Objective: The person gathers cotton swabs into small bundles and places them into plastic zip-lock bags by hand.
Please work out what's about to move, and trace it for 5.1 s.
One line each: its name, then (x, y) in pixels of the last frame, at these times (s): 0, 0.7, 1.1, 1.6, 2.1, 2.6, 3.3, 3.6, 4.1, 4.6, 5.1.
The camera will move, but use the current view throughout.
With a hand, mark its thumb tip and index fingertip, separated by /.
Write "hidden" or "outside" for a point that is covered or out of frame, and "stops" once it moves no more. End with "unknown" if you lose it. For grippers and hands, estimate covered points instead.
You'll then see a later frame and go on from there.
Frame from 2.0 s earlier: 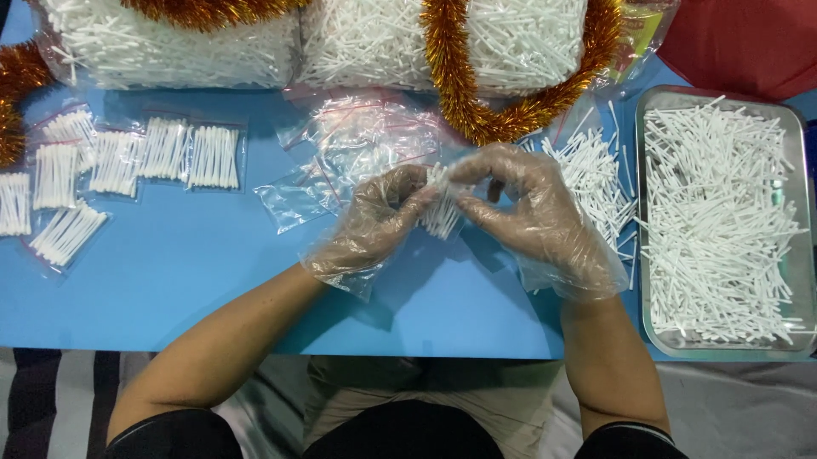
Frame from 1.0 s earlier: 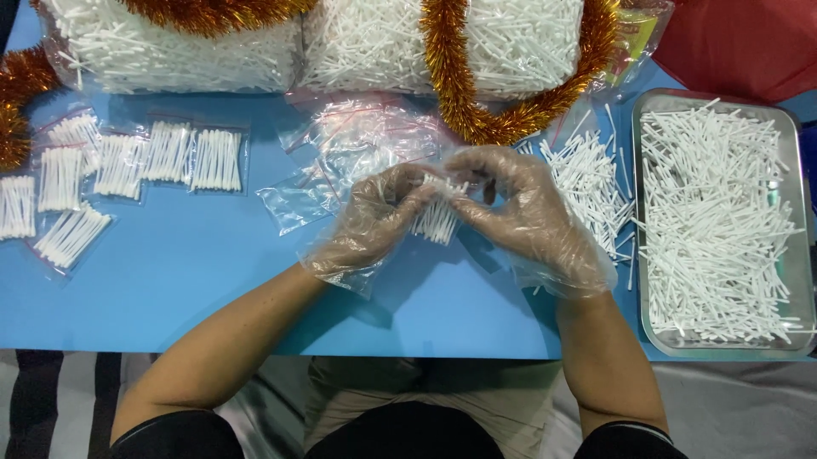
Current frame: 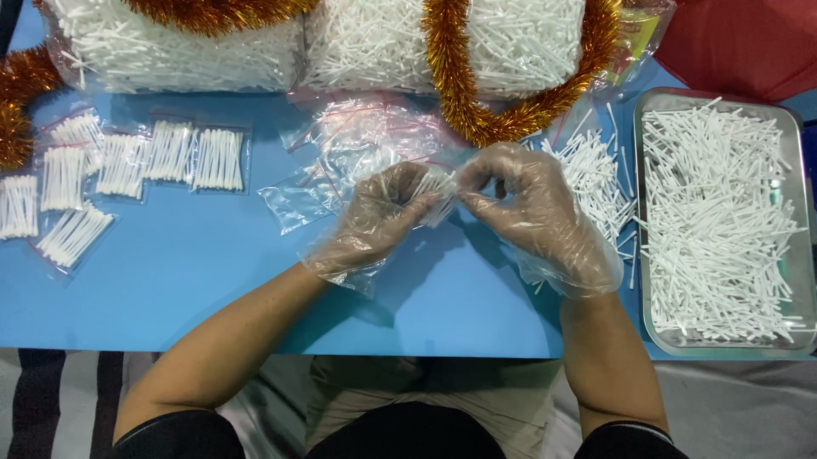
small zip-lock bag of cotton swabs: (435, 195) (434, 196) (431, 190) (431, 191) (443, 183) (443, 180) (444, 177) (443, 178) (433, 182) (432, 187) (435, 196)
left hand: (437, 197)/(441, 179) (441, 193)/(440, 171) (432, 185)/(430, 163) (435, 187)/(433, 163) (444, 192)/(443, 171) (442, 204)/(442, 178) (440, 203)/(444, 188) (422, 186)/(428, 180) (434, 206)/(433, 198) (425, 189)/(424, 185) (436, 204)/(436, 187)
right hand: (462, 192)/(464, 193) (455, 189)/(455, 168) (468, 187)/(464, 177) (462, 194)/(465, 184) (435, 196)/(455, 186) (433, 191)/(447, 191) (435, 180)/(444, 186) (445, 183)/(456, 194) (436, 186)/(451, 202) (440, 182)/(456, 194) (432, 192)/(442, 177)

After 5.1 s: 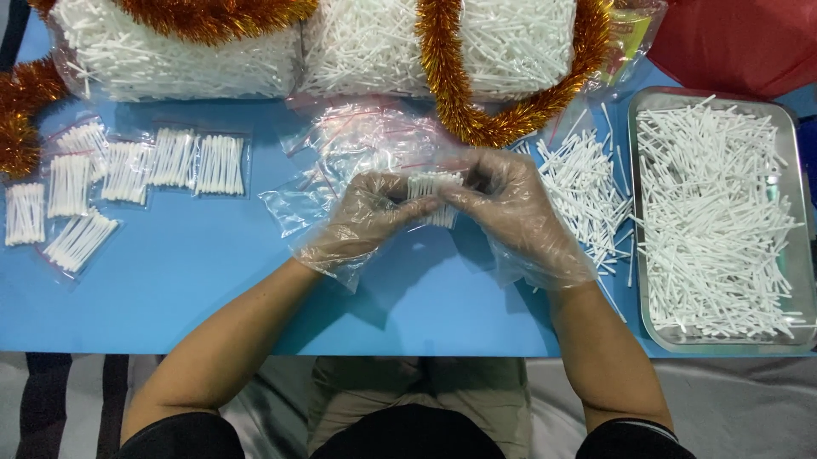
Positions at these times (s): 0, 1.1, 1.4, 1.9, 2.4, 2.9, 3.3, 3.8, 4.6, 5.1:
small zip-lock bag of cotton swabs: (434, 198) (432, 203) (435, 208) (431, 193) (319, 136) (178, 145) (222, 150) stops
left hand: (433, 205)/(434, 188) (440, 203)/(429, 214) (443, 214)/(432, 221) (438, 195)/(424, 212) (299, 140)/(295, 147) (151, 137)/(111, 122) (338, 150)/(326, 126) (507, 231)/(505, 199) (519, 220)/(508, 206) (517, 212)/(504, 204)
right hand: (429, 192)/(439, 177) (465, 196)/(460, 183) (455, 200)/(442, 178) (451, 174)/(463, 180) (319, 150)/(343, 169) (214, 135)/(226, 152) (488, 144)/(490, 143) (584, 187)/(583, 205) (571, 164)/(598, 174) (578, 165)/(604, 166)

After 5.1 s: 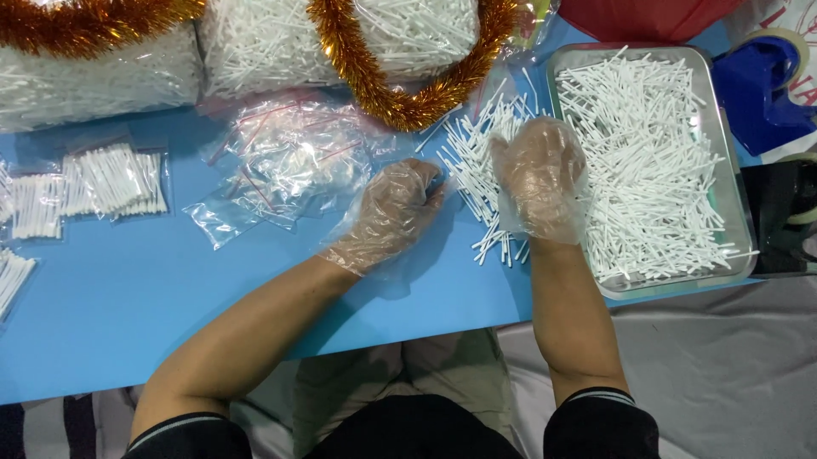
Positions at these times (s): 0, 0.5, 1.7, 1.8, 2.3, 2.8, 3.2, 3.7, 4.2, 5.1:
small bundle of cotton swabs: hidden hidden (405, 147) (410, 154) (395, 152) (408, 143) (408, 149) (406, 151) (402, 155) (424, 193)
left hand: (448, 192)/(435, 185) (443, 190)/(434, 182) (419, 140)/(430, 148) (420, 149)/(432, 170) (408, 133)/(431, 143) (403, 159)/(435, 142) (408, 148)/(419, 160) (418, 156)/(421, 160) (415, 152)/(417, 156) (434, 189)/(433, 186)
right hand: (502, 134)/(526, 132) (545, 124)/(572, 112) (427, 181)/(443, 193) (446, 144)/(448, 154) (430, 147)/(417, 161) (406, 157)/(409, 202) (403, 153)/(405, 200) (403, 154)/(408, 196) (499, 169)/(471, 149) (459, 175)/(420, 158)

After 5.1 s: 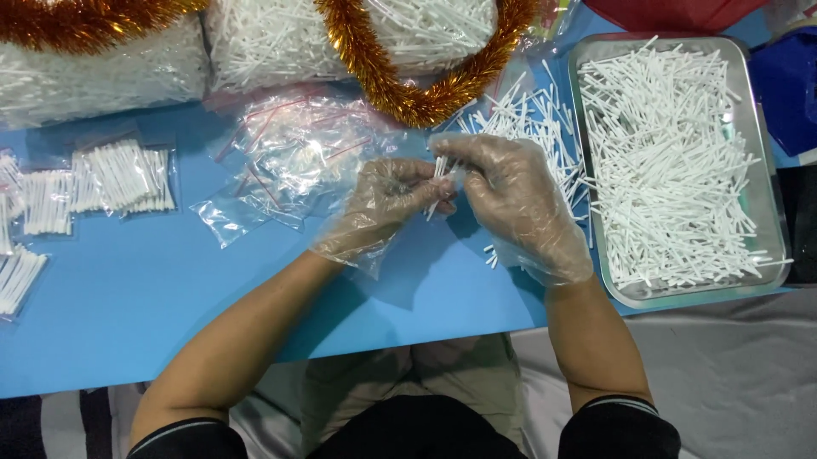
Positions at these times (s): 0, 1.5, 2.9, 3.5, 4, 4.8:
small bundle of cotton swabs: (438, 185) (420, 151) (420, 164) (426, 181) (415, 171) (380, 254)
left hand: (449, 180)/(447, 178) (389, 98)/(403, 83) (421, 171)/(431, 168) (442, 176)/(438, 191) (431, 166)/(432, 175) (326, 285)/(314, 269)
right hand: (475, 166)/(434, 148) (424, 176)/(420, 204) (474, 124)/(452, 137) (450, 159)/(424, 111) (415, 196)/(413, 192) (360, 275)/(375, 286)

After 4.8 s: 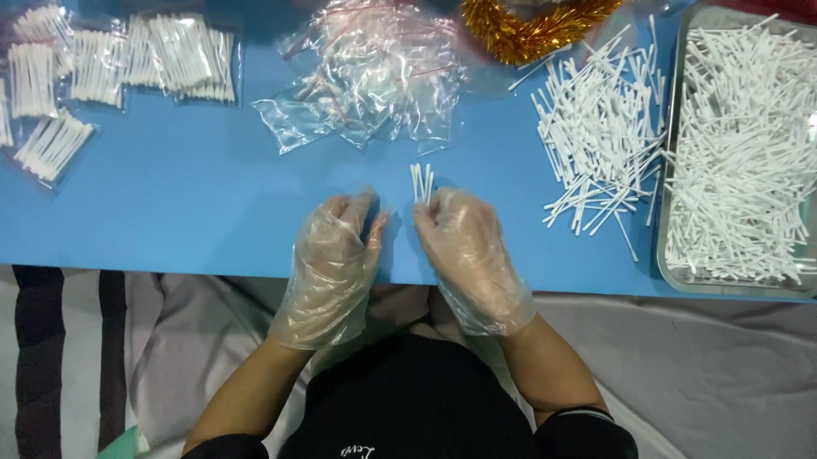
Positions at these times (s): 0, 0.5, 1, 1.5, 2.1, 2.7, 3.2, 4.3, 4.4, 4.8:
small bundle of cotton swabs: (423, 191) (425, 200) (438, 201) stops
small bundle of cotton swabs: hidden hidden hidden hidden hidden hidden hidden (578, 122) (564, 121) (539, 114)
left hand: (387, 216)/(375, 196) (406, 230)/(417, 215) (402, 235)/(405, 220) (386, 199)/(395, 185) (395, 204)/(396, 189) (513, 122)/(519, 112) (519, 114)/(524, 114) (550, 126)/(563, 113) (564, 129)/(570, 119) (551, 103)/(545, 115)
right hand: (417, 212)/(429, 226) (438, 211)/(449, 222) (432, 217)/(442, 225) (502, 234)/(514, 231) (451, 229)/(460, 226) (580, 122)/(612, 132) (593, 135)/(618, 133) (574, 126)/(566, 154) (550, 129)/(547, 156) (522, 132)/(529, 158)

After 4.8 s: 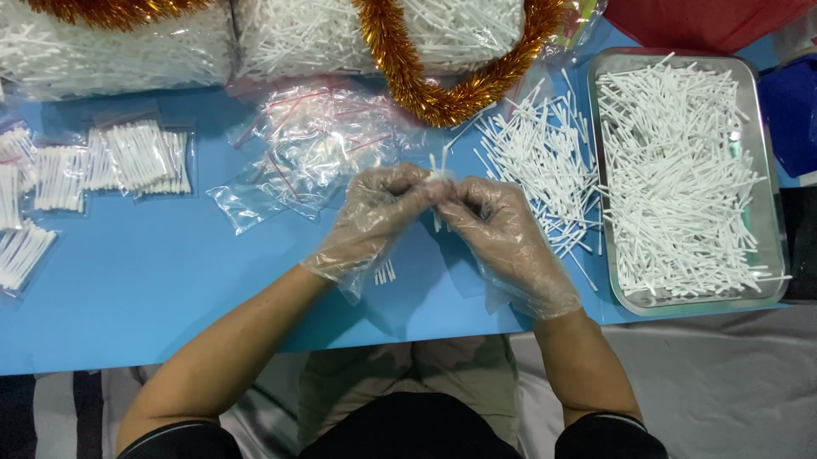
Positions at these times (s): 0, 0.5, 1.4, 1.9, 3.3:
small bundle of cotton swabs: (438, 189) (419, 167) (443, 193) (440, 199) (429, 187)
left hand: (441, 181)/(443, 189) (417, 150)/(430, 156) (445, 205)/(444, 143) (447, 202)/(440, 134) (439, 183)/(425, 123)
right hand: (427, 205)/(441, 225) (424, 219)/(440, 218) (476, 179)/(472, 141) (464, 184)/(457, 162) (479, 177)/(460, 193)

